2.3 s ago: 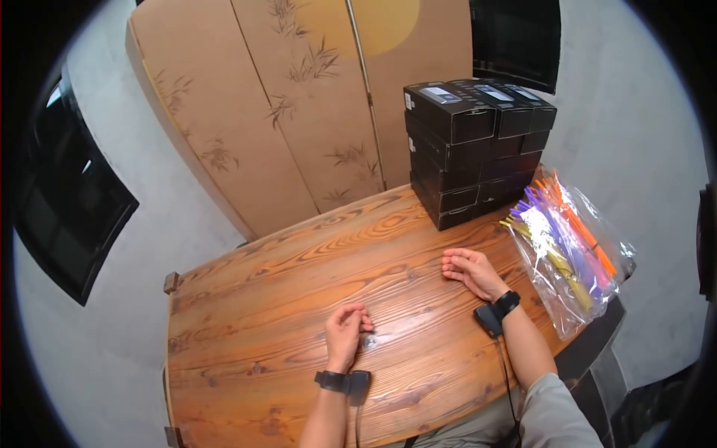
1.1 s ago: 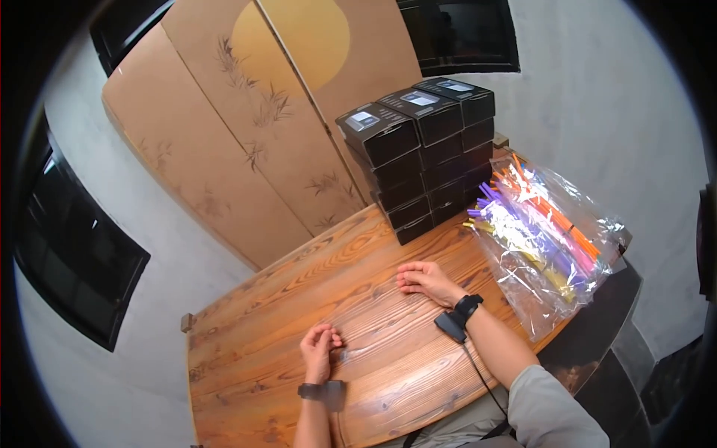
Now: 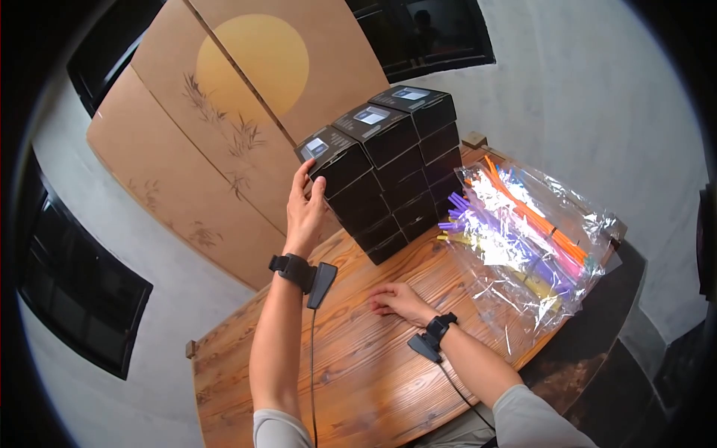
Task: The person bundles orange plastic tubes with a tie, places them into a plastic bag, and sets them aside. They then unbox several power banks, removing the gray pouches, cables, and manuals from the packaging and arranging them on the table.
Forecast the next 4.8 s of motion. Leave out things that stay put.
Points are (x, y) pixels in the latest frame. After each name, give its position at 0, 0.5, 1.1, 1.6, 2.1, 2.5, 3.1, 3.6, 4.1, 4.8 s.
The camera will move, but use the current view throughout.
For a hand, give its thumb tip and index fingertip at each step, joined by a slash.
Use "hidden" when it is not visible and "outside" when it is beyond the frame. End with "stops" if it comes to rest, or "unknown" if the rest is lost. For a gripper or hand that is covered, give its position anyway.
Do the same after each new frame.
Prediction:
black printed power bank packaging sleeve: (332, 158) (322, 161) (318, 170) (308, 286) (336, 350) (345, 354) stops
left hand: (320, 177)/(312, 161) (297, 178)/(296, 167) (291, 178)/(294, 182) (289, 327)/(295, 302) (333, 385)/(319, 366) (296, 337)/(298, 330) (300, 340)/(301, 334) (191, 427)/(159, 400) outside/(156, 440) outside/(168, 425)

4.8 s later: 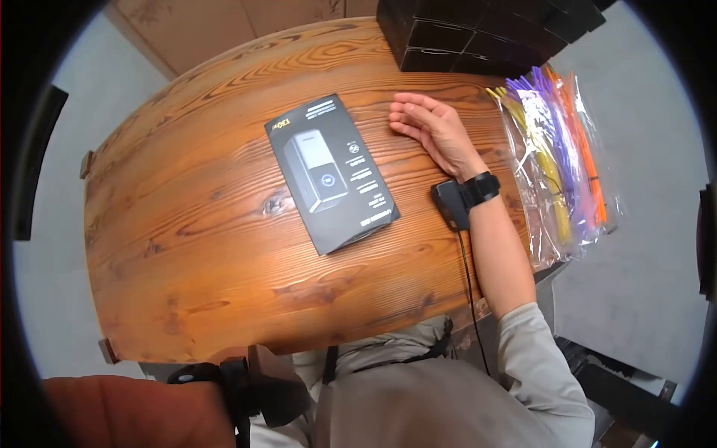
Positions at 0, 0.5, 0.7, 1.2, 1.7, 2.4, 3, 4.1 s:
black printed power bank packaging sleeve: (332, 174) (332, 174) (332, 174) (330, 171) (321, 177) (324, 118) (346, 119) (339, 135)
right hand: (408, 104)/(396, 99) (408, 105)/(396, 98) (403, 115)/(394, 102) (401, 224)/(362, 126) (378, 238)/(349, 119) (395, 123)/(396, 100) (392, 125)/(411, 81) (399, 124)/(400, 91)

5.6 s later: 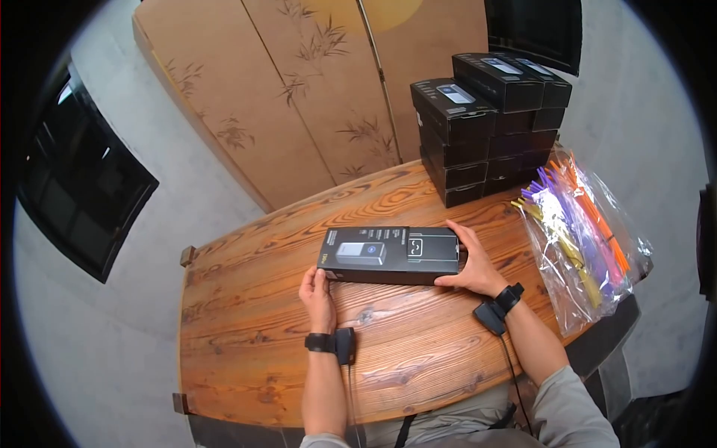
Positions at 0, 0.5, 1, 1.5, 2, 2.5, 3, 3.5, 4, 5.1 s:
black printed power bank packaging sleeve: (364, 254) (279, 260) (244, 272) (229, 274) (222, 268) stops
black inner power bank box with hinged lid: (432, 254) (422, 242) (419, 242) (418, 242) (417, 242) (418, 243) (417, 243) (416, 242) (406, 261) (407, 270)
left hand: (321, 270)/(322, 264) (259, 293)/(260, 288) (236, 305)/(236, 303) (227, 305)/(229, 303) (230, 300)/(226, 298) (248, 294)/(246, 294) (273, 263)/(278, 264) (297, 262)/(302, 263) (355, 277)/(350, 261) (383, 304)/(354, 257)
right hand: (438, 283)/(448, 222) (445, 266)/(461, 214) (443, 269)/(458, 215) (444, 269)/(456, 216) (443, 269)/(455, 217) (442, 269)/(455, 216) (443, 268)/(456, 217) (443, 268)/(452, 218) (439, 283)/(442, 227) (456, 234)/(452, 231)

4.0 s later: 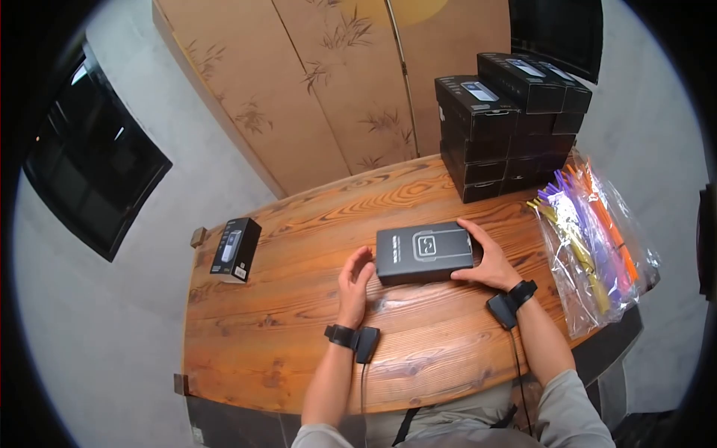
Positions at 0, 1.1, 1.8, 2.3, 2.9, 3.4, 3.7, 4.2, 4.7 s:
left hand: (371, 265)/(367, 248) (398, 294)/(371, 245) (395, 289)/(367, 246) (394, 287)/(366, 245) (394, 285)/(366, 246) (390, 283)/(363, 247) (381, 275)/(355, 245) (394, 286)/(390, 266) (396, 291)/(394, 272)
right hand: (455, 276)/(461, 220) (473, 229)/(469, 226) (466, 240)/(461, 233) (467, 245)/(459, 232) (468, 245)/(459, 229) (467, 251)/(458, 226) (461, 262)/(456, 226) (469, 236)/(471, 219) (449, 265)/(446, 244)

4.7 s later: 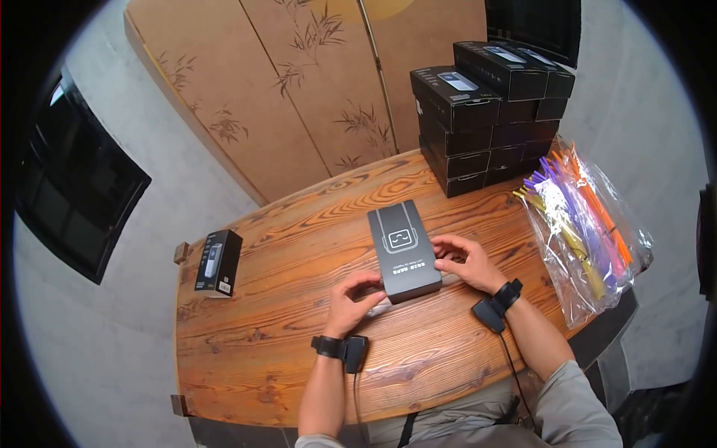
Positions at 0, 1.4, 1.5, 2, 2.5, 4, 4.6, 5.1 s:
black inner power bank box with hinged lid: (404, 250) (381, 260) (382, 259) (397, 247) (398, 248) (400, 251) (396, 268) (388, 272)
left hand: (384, 295)/(380, 276) (360, 274)/(327, 246) (360, 274)/(330, 247) (351, 267)/(341, 250) (353, 268)/(320, 246) (387, 295)/(377, 262) (368, 282)/(333, 246) (354, 270)/(334, 241)
right hand: (437, 264)/(432, 242) (430, 280)/(428, 273) (433, 269)/(430, 261) (443, 241)/(445, 235) (448, 240)/(448, 230) (427, 284)/(427, 229) (429, 286)/(419, 267) (430, 291)/(422, 281)

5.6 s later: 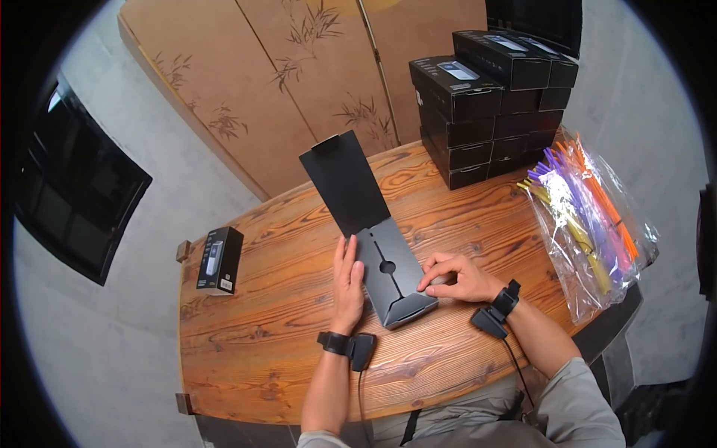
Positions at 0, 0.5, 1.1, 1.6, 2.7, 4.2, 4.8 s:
black inner power bank box with hinged lid: (391, 272) (390, 273) (385, 272) (394, 264) (395, 259) (389, 257) (383, 257)
left hand: (360, 262)/(353, 238) (381, 279)/(388, 264) (336, 278)/(345, 278) (346, 280)/(353, 281) (362, 285)/(368, 287) (344, 270)/(348, 266) (344, 268)/(348, 265)
right hand: (429, 294)/(423, 289) (428, 295)/(421, 287) (424, 294)/(413, 280) (430, 267)/(422, 255) (443, 251)/(442, 243) (433, 259)/(428, 248) (438, 244)/(432, 235)

